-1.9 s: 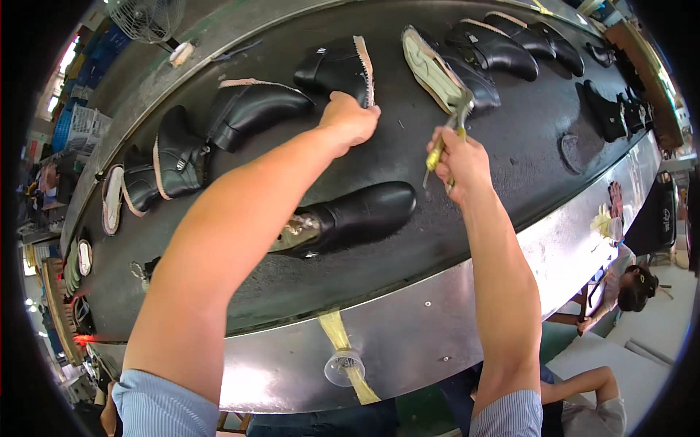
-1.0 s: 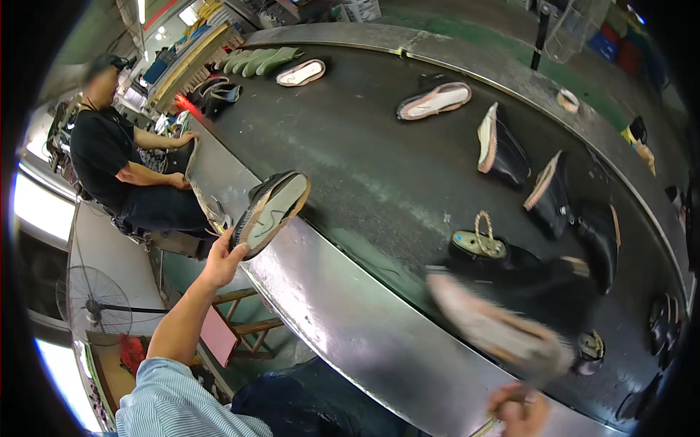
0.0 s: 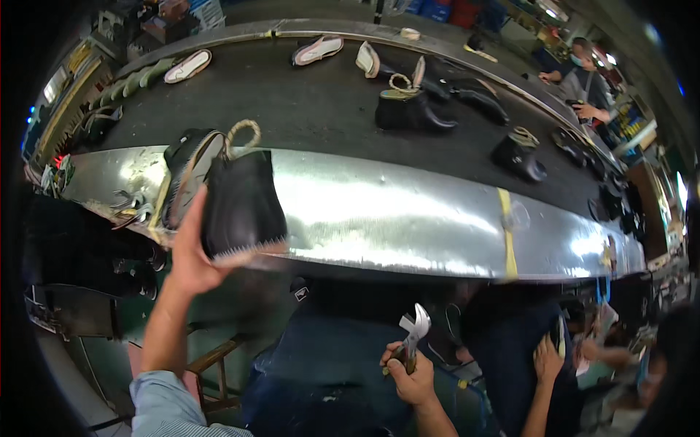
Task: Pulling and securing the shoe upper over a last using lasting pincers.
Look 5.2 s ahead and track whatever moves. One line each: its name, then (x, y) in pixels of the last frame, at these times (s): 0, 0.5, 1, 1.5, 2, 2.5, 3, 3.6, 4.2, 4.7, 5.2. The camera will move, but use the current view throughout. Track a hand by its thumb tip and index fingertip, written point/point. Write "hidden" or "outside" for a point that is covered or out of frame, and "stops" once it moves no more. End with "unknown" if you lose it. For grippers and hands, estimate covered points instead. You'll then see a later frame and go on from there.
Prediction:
lasting pincers with yellow handles: (410, 341) (390, 377) (389, 389) (379, 389) (371, 358) (386, 368) (394, 350) (441, 389) (400, 390) (406, 376) (422, 386)
black ankle boot on a last with rope loop: (243, 205) (358, 385) (337, 389) (350, 376) (343, 369) (347, 367) (357, 365) (376, 375) (390, 364) (388, 365) (394, 366)
left hand: (246, 260)/(206, 188) (353, 407)/(346, 349) (346, 383)/(351, 347) (352, 360)/(358, 328) (344, 347)/(355, 319) (351, 342)/(358, 319) (338, 369)/(346, 345) (369, 385)/(382, 351) (389, 337)/(398, 337) (385, 339)/(393, 340) (400, 366)/(386, 344)
right hand: (385, 360)/(388, 343) (357, 398)/(372, 374) (375, 406)/(377, 394) (370, 403)/(365, 398) (369, 374)/(373, 364) (380, 390)/(379, 385) (373, 368)/(383, 359) (428, 400)/(429, 386) (401, 404)/(391, 398) (401, 398)/(398, 394) (416, 412)/(421, 399)

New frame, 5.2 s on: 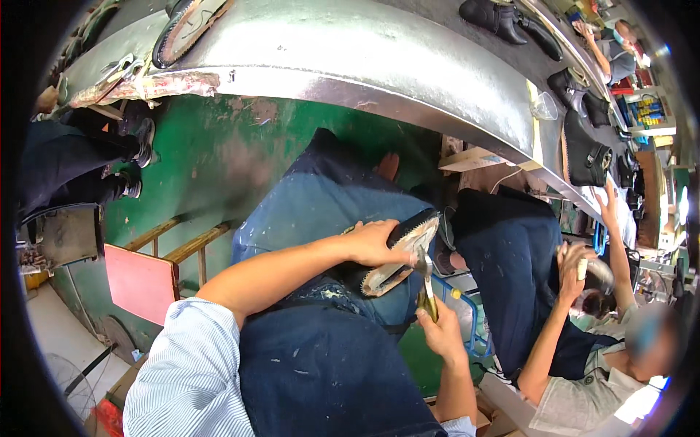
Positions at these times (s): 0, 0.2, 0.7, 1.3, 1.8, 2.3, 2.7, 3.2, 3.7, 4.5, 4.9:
lasting pincers with yellow handles: (427, 282) (429, 289) (415, 293) (411, 290) (417, 277) (416, 270) (387, 279) (414, 253) (428, 253) (404, 260) (398, 275)
black ankle boot on a last with rope loop: (398, 252) (395, 239) (343, 214) (399, 250) (401, 250) (394, 253) (377, 246) (391, 243) stops
left hand: (407, 251)/(391, 226) (411, 228)/(406, 221) (340, 171)/(373, 188) (380, 256)/(377, 241) (393, 266)/(378, 262) (383, 229)/(385, 225) (363, 237)/(368, 221) (389, 249)/(380, 205) (388, 243)/(402, 217) (388, 255)/(377, 207) (369, 273)/(366, 219)
right hand: (418, 312)/(423, 298) (415, 315)/(417, 301) (403, 316)/(404, 310) (406, 316)/(411, 299) (425, 305)/(427, 294) (425, 291)/(436, 290) (386, 293)/(391, 287) (424, 270)/(428, 256) (427, 267)/(413, 274) (407, 271)/(410, 270) (395, 287)/(398, 282)

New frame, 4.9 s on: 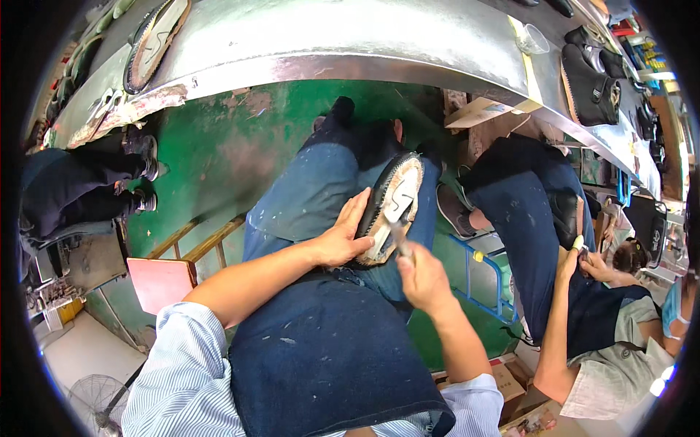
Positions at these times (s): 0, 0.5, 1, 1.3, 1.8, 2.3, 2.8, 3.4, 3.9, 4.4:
lasting pincers with yellow handles: (401, 243) (413, 237) (447, 202) (434, 225) (405, 236) (388, 251) (389, 252) (402, 221) (422, 183) (402, 210)
black ankle boot on a last with rope loop: (390, 210) (387, 207) (383, 226) (382, 214) (384, 216) (377, 220) (381, 218) (382, 213) stops
left hand: (371, 243)/(363, 188) (395, 199)/(382, 173) (350, 256)/(365, 200) (375, 248)/(357, 197) (371, 215)/(370, 193) (352, 215)/(346, 208) (356, 211)/(355, 197) (370, 220)/(367, 191) (378, 227)/(388, 198) (376, 244)/(390, 217)
right hand: (398, 256)/(403, 249) (410, 255)/(404, 260) (440, 203)/(423, 208) (417, 242)/(419, 232) (416, 261)/(428, 249) (392, 271)/(401, 263) (389, 274)/(401, 268) (410, 243)/(418, 224) (416, 211)/(421, 211) (404, 223)/(412, 230)

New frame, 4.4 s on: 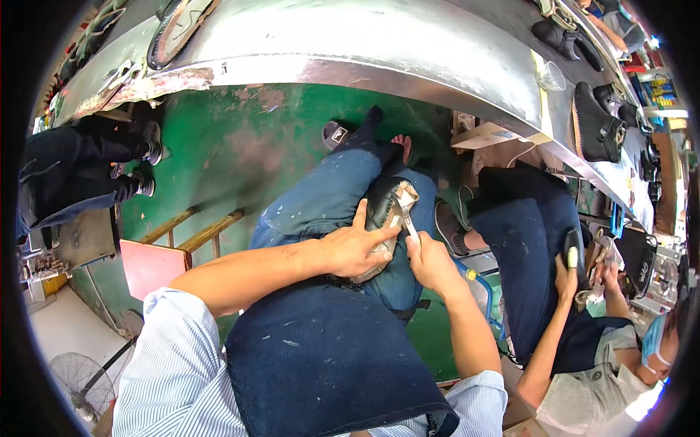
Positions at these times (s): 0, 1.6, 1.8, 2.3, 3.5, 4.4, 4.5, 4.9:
lasting pincers with yellow handles: (409, 224) (416, 216) (412, 221) (410, 232) (415, 251) (413, 247) stops
black ankle boot on a last: (180, 29) (180, 29) (180, 29) (180, 29) (180, 29) (186, 22) (188, 21) (200, 56)
black ankle boot on a last with rope loop: (386, 224) (386, 227) (387, 227) (383, 229) (343, 20) outside stops
left hand: (381, 254)/(397, 229) (377, 246)/(394, 225) (377, 247)/(396, 228) (373, 250)/(358, 218) (313, 11)/outside outside outside (189, 29)/(220, 8)
right hand: (411, 236)/(416, 244) (421, 229)/(425, 236) (415, 239)/(418, 245) (414, 251)/(414, 259) (423, 254)/(402, 263) (423, 247)/(400, 259) (427, 244)/(402, 258) (420, 248)/(402, 254)

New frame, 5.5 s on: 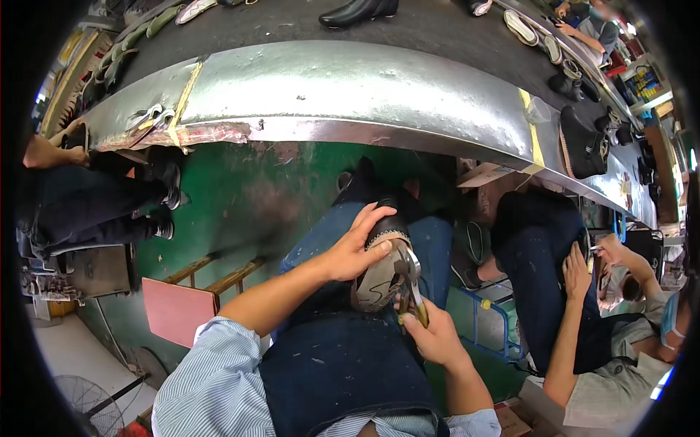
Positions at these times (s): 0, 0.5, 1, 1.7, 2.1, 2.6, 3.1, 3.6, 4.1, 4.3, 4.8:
lasting pincers with yellow handles: (413, 286) (397, 259) (425, 254) (426, 265) (431, 269) (442, 299) (423, 294) (429, 284) (433, 277) (427, 270) (413, 284)
black ankle boot on a last: (381, 262) (369, 261) (376, 263) (390, 265) (400, 268) (410, 268) (413, 262) (415, 259) (406, 263) (408, 262) (401, 270)
left hand: (388, 250)/(394, 212) (372, 237)/(376, 207) (381, 234)/(383, 208) (366, 274)/(393, 236) (380, 276)/(398, 240) (395, 292)/(397, 248) (395, 301)/(388, 248) (395, 299)/(387, 249) (388, 243)/(383, 244) (390, 232)/(409, 247) (379, 245)/(392, 265)
right hand: (404, 315)/(401, 298) (397, 279)/(402, 266) (415, 279)/(417, 272) (406, 285)/(412, 274) (404, 282)/(411, 279) (432, 319)/(435, 306) (444, 312)/(440, 296) (436, 309)/(439, 286) (433, 299)/(445, 306) (430, 290)/(447, 302) (420, 299)/(429, 297)

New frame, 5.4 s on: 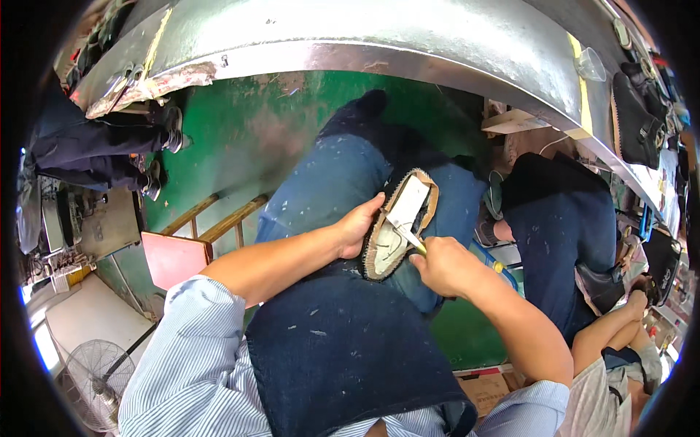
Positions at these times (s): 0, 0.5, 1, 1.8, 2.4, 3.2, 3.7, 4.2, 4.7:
lasting pincers with yellow handles: (412, 239) (407, 247) (438, 266) (429, 197) (409, 261) (411, 285) (419, 283) (423, 247) (455, 282)
black ankle boot on a last: (398, 224) (399, 222) (404, 225) (403, 223) (403, 225) (408, 223) (406, 223) (408, 224) (398, 200)
left hand: (383, 192)/(412, 210) (393, 202)/(415, 222) (406, 212)/(404, 229) (414, 216)/(402, 231) (412, 221)/(408, 232) (404, 243)/(390, 219) (394, 244)/(390, 213) (391, 259)/(377, 211) (386, 206)/(390, 150)
right hand: (416, 257)/(427, 257) (405, 265)/(412, 266) (432, 289)/(422, 278) (436, 215)/(447, 220) (426, 283)/(429, 252) (412, 309)/(411, 300) (429, 304)/(425, 305) (415, 267)/(423, 264) (444, 297)/(440, 288)

